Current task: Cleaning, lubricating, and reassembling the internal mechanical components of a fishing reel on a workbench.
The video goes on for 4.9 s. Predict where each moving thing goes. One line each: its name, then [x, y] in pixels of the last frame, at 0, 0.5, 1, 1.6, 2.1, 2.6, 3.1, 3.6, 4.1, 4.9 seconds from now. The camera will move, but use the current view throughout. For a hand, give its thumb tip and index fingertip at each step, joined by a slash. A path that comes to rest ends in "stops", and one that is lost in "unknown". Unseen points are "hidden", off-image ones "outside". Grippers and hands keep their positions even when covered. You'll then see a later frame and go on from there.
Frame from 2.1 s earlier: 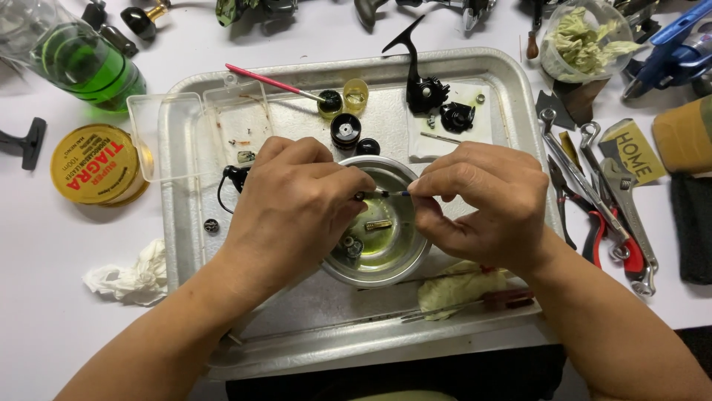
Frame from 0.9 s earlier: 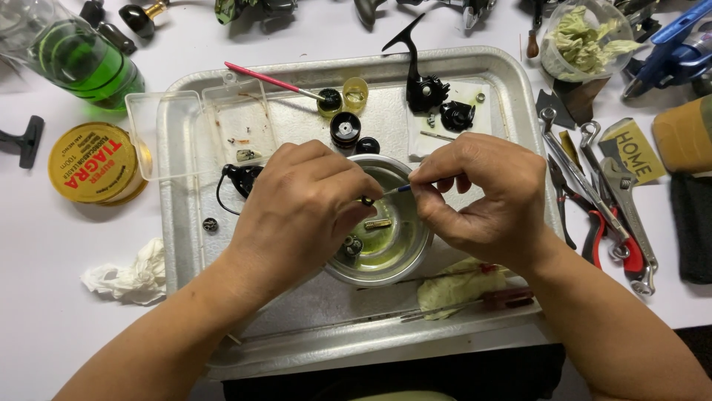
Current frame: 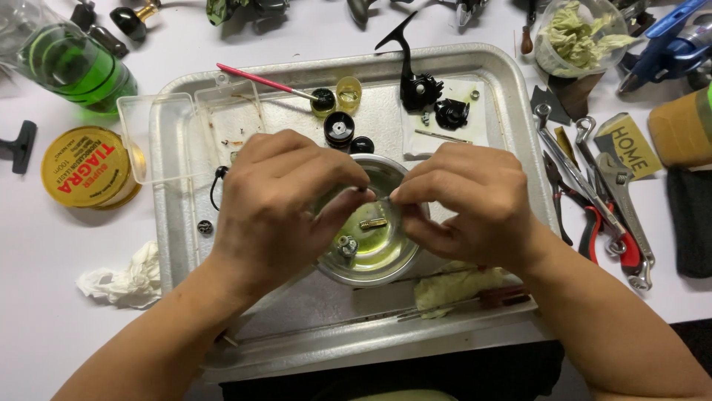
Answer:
small black ring bearing: [363, 189] [392, 160] [439, 144] [480, 130] stops
brass pinion gear: [373, 224] [373, 224] [373, 224] [373, 224] [373, 224] [378, 230] [362, 207] [360, 208] [362, 207] [367, 206]
left hand: [379, 186]/[357, 185] [393, 169]/[384, 159] [452, 109]/[474, 118] [401, 123]/[401, 93] [357, 228]/[349, 223] [348, 219]/[343, 233] [335, 206]/[328, 222] [335, 203]/[340, 207] [340, 207]/[348, 212] [346, 210]/[339, 211]
right hand: [388, 207]/[400, 198] [383, 252]/[404, 272] [387, 242]/[394, 272] [396, 224]/[420, 239] [398, 217]/[411, 211] [412, 211]/[416, 224] [405, 194]/[404, 196] [412, 196]/[405, 192] [401, 199]/[398, 200] [402, 195]/[404, 193]

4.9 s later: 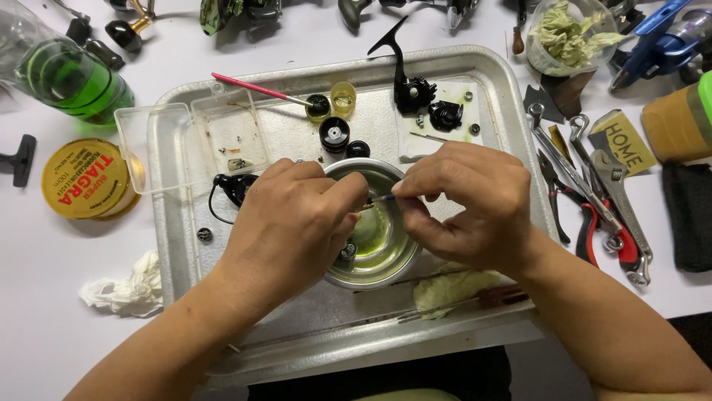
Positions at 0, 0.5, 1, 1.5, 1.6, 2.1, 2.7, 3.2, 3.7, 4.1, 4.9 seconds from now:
small blue-handled brush: [386, 198] [384, 195] [388, 190] [388, 189] [389, 189] [374, 224] [390, 210] [395, 196] [395, 190] [393, 194] [393, 188]
brass pinion gear: [364, 206] [368, 199] hidden hidden hidden [360, 195] [356, 189] [368, 198] [367, 198] [365, 202] [364, 195]
left hand: [344, 211]/[336, 212] [345, 207]/[336, 211] [353, 211]/[359, 200] [344, 208]/[353, 196] [342, 203]/[358, 187] [356, 190]/[347, 190] [362, 193]/[355, 188] [354, 201]/[365, 194] [353, 207]/[360, 197] [350, 205]/[369, 196] [356, 202]/[344, 197]
right hand: [398, 195]/[399, 192] [389, 192]/[392, 193] [396, 185]/[397, 185] [399, 184]/[399, 183] [400, 183]/[398, 184] [386, 219]/[385, 221] [400, 204]/[399, 203] [414, 187]/[412, 186] [411, 184]/[411, 179] [415, 183]/[414, 178] [410, 178]/[406, 176]

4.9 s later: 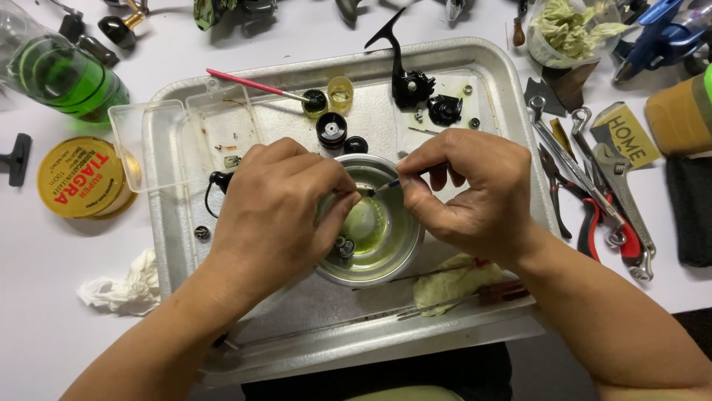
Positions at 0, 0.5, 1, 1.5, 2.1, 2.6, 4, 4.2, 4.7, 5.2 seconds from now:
small blue-handled brush: [392, 184] [390, 187] hidden hidden hidden hidden hidden hidden hidden [341, 217]
brass pinion gear: [363, 192] [393, 160] [428, 124] [468, 82] [448, 82] [473, 87] [454, 95] [446, 92] stops
left hand: [354, 198]/[343, 193] [349, 184]/[340, 193] [351, 170]/[353, 168] [449, 82]/[442, 73] [432, 78]/[443, 75] [426, 78]/[430, 63] [448, 71]/[452, 68] [405, 43]/[405, 60] [563, 183]/[502, 131] unknown
right hand: [409, 174]/[404, 171] [404, 176]/[403, 175] [384, 225]/[388, 230] [394, 232]/[397, 262] [392, 228]/[406, 258] [397, 221]/[409, 252] [399, 228]/[406, 257] [408, 222]/[406, 249] [443, 348]/[426, 339] [348, 218]/[349, 228]

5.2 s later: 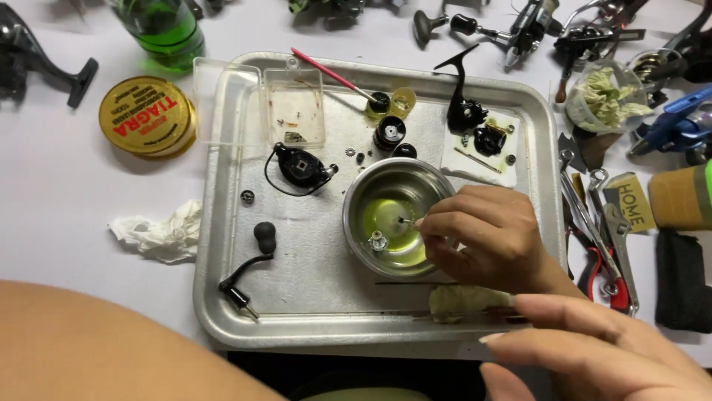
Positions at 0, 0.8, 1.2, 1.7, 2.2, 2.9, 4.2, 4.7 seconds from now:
small blue-handled brush: [412, 222] [439, 222] [442, 219] [443, 220] [437, 224] [434, 231] [436, 234] [445, 219]
small silver gear: [378, 241] [378, 241] [378, 241] [378, 241] [402, 226] [412, 226] [414, 226] [420, 225]
right hand: [419, 223]/[416, 233] [443, 226]/[449, 225] [456, 215]/[452, 215] [454, 214]/[451, 217] [448, 220]/[444, 225] [440, 231]/[446, 233] [443, 235]/[446, 235] [456, 216]/[457, 217]

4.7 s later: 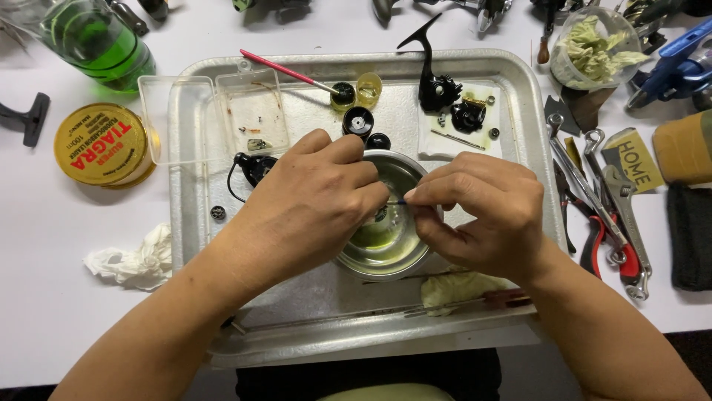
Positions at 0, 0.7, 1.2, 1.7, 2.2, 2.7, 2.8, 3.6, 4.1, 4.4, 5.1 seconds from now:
small blue-handled brush: [399, 203] [408, 197] [393, 210] [398, 204] [402, 207] [400, 209] [410, 201] [409, 199] [405, 201] [403, 202] [419, 194]
small silver gear: [379, 212] [372, 208] [370, 211] [374, 209] hidden hidden hidden [383, 201] [377, 199] [373, 198] [386, 201]
left hand: [367, 189]/[354, 208] [363, 189]/[348, 204] [364, 188]/[349, 205] [372, 196]/[346, 204] [376, 192]/[346, 196] [378, 194]/[345, 202] [381, 196]/[346, 200] [381, 194]/[345, 205] [369, 195]/[346, 209] [349, 194]/[345, 204] [364, 208]/[368, 204]
right hand: [412, 197]/[411, 199] [419, 190]/[419, 192] [404, 205]/[406, 202] [411, 198]/[412, 197] [411, 202]/[408, 197] [406, 204]/[407, 201] [431, 189]/[425, 187] [424, 190]/[427, 192] [408, 198]/[411, 193] [410, 199]/[409, 197] [440, 191]/[442, 186]

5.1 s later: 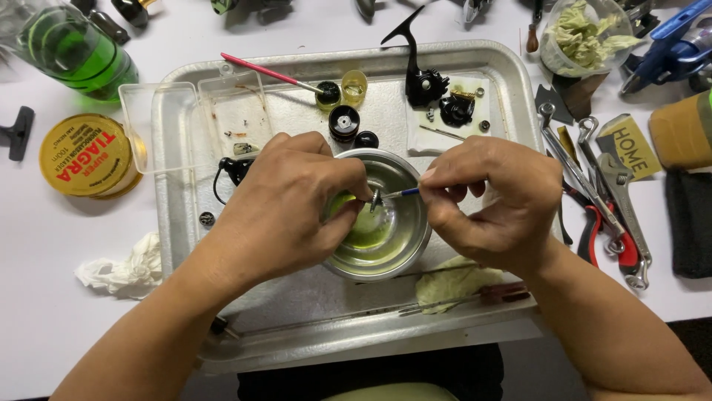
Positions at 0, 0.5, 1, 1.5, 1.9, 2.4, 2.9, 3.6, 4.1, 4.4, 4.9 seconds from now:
small blue-handled brush: [406, 192] [403, 192] [398, 205] [398, 195] [395, 199] [399, 194] [387, 209] [399, 182] [394, 191] [390, 186] [390, 198]
small silver gear: [375, 199] [373, 197] [371, 201] [373, 201] [370, 195] [369, 194] [359, 192] [369, 200] [364, 194] [359, 195] [365, 202]
left hand: [354, 208]/[358, 203] [353, 202]/[357, 198] [352, 203]/[354, 203] [352, 206]/[352, 207] [350, 197]/[352, 196] [351, 200]/[352, 198] [344, 200]/[342, 201] [350, 210]/[349, 212] [354, 201]/[348, 197] stops
right hand: [427, 188]/[429, 182] [421, 191]/[421, 188] [406, 213]/[415, 204] [409, 189]/[411, 190] [409, 197]/[410, 195] [412, 198]/[419, 194] [399, 203]/[396, 204] [417, 176]/[418, 172] [406, 199]/[414, 192] [396, 188]/[398, 183] [398, 193]/[400, 192]

